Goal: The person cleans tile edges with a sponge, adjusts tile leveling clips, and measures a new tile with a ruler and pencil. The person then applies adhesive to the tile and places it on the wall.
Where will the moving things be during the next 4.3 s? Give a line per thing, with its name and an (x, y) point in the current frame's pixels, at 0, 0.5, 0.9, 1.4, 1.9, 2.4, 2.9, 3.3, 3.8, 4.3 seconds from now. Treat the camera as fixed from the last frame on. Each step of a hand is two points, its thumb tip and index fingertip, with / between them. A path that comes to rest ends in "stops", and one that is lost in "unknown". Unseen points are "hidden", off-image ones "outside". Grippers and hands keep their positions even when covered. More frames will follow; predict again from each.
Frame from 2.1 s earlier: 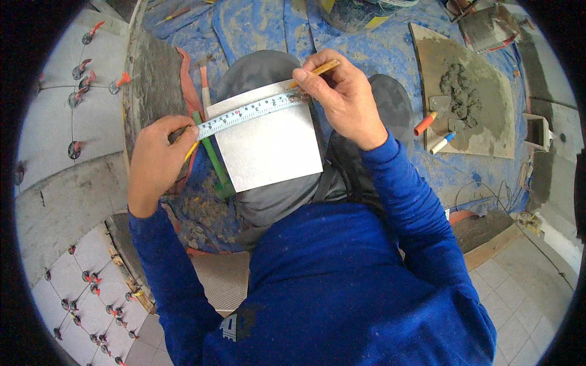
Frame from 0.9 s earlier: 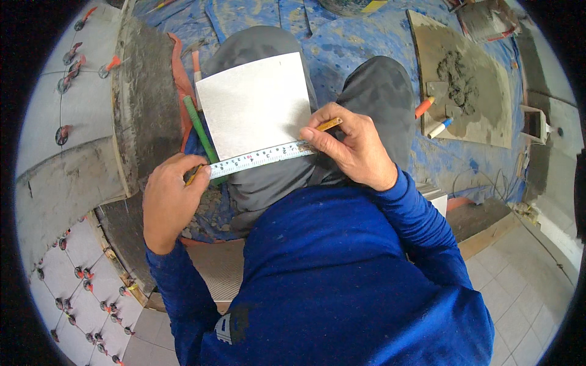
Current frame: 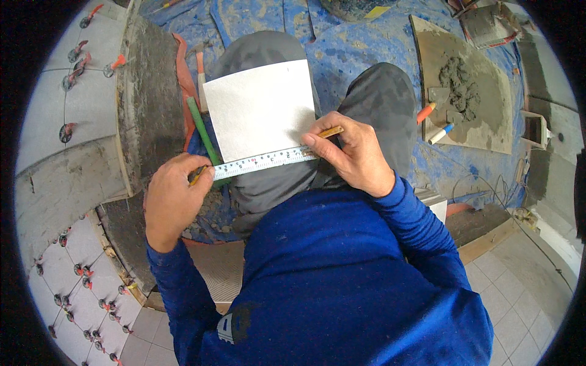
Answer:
yellow and black tape measure: (198, 176) (190, 201) (225, 149) hidden hidden hidden hidden hidden hidden hidden
yellow pencil: (326, 134) (394, 102) (399, 106) (422, 131) (419, 138) (359, 117) (367, 107) (317, 142) (318, 165) (329, 146)
narrow ribbed tile strip: hidden hidden (228, 83) (228, 83) (218, 79) (187, 78) (255, 103) (292, 115) (298, 114) (305, 112)
left hand: (209, 169)/(205, 166) (193, 184)/(196, 181) (215, 140)/(223, 141) (234, 102)/(224, 103) (217, 88)/(218, 93) (179, 126)/(200, 110) (224, 122)/(230, 106) (250, 88)/(267, 77) (276, 129)/(273, 66) (292, 166)/(282, 61)
right hand: (309, 139)/(316, 134) (382, 97)/(381, 99) (396, 100)/(394, 106) (418, 126)/(418, 131) (416, 133)/(415, 136) (353, 109)/(341, 122) (350, 104)/(325, 108) (294, 149)/(298, 142) (300, 174)/(309, 164) (308, 157)/(322, 146)

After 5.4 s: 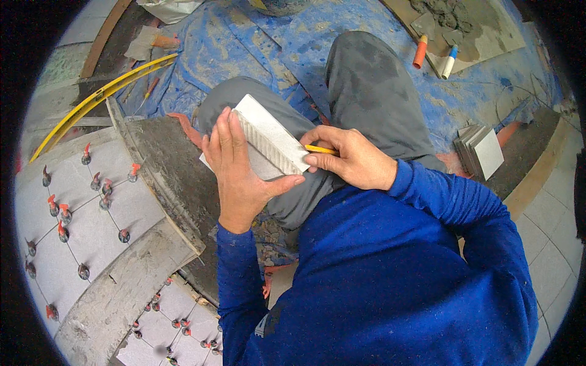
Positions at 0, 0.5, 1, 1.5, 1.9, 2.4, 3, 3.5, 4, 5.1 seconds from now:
yellow pencil: (320, 150) (319, 149) (327, 113) (327, 121) (318, 121) (310, 123) (260, 107) (252, 107) (308, 168) (300, 110)
narrow ribbed tile strip: (267, 145) (267, 145) (268, 144) (268, 144) (268, 144) (268, 143) (271, 144) (270, 144) (270, 141) (240, 154)
left hand: (302, 178)/(235, 110) (303, 177)/(235, 110) (305, 175)/(235, 109) (306, 176)/(235, 110) (307, 177)/(236, 109) (306, 176)/(235, 109) (306, 173)/(237, 108) (307, 173)/(238, 109) (308, 174)/(238, 109) (280, 164)/(186, 127)
right hand: (306, 161)/(304, 147) (307, 158)/(305, 146) (318, 123)/(326, 124) (318, 119)/(327, 125) (312, 124)/(312, 124) (308, 128)/(305, 124) (267, 112)/(262, 102) (260, 113)/(258, 103) (323, 174)/(319, 164) (324, 103)/(319, 96)

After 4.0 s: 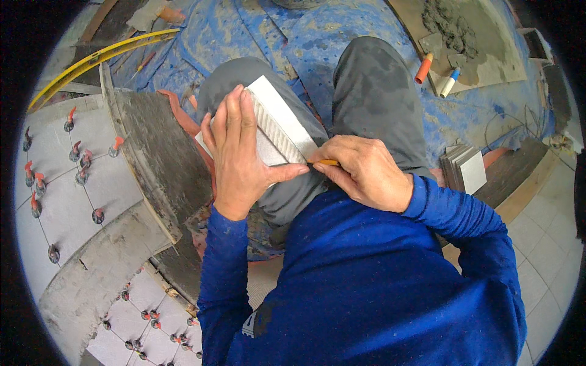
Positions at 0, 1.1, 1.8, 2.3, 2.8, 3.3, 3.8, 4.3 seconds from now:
white square tile: (259, 131) (259, 131) (259, 131) (259, 131) (259, 131) (259, 131) (259, 131) (276, 111)
yellow pencil: (327, 163) (338, 97) (283, 100) (189, 203) (151, 211) (154, 205) (157, 214) (157, 214)
narrow ribbed tile strip: (274, 130) (259, 131) (228, 121) (218, 118) stops
left hand: (306, 170)/(246, 91) (278, 156)/(186, 101) (209, 129)/(192, 120) (197, 211)/(195, 201) (158, 214)/(158, 219) (167, 212)/(161, 213) (161, 215)/(159, 217) (214, 158)/(238, 136)
right hand: (324, 172)/(321, 161) (336, 100)/(331, 93) (297, 113)/(299, 99) (202, 203)/(191, 197) (253, 137)/(246, 130) (288, 114)/(287, 112) (304, 83)/(306, 74) (314, 84)/(308, 79)

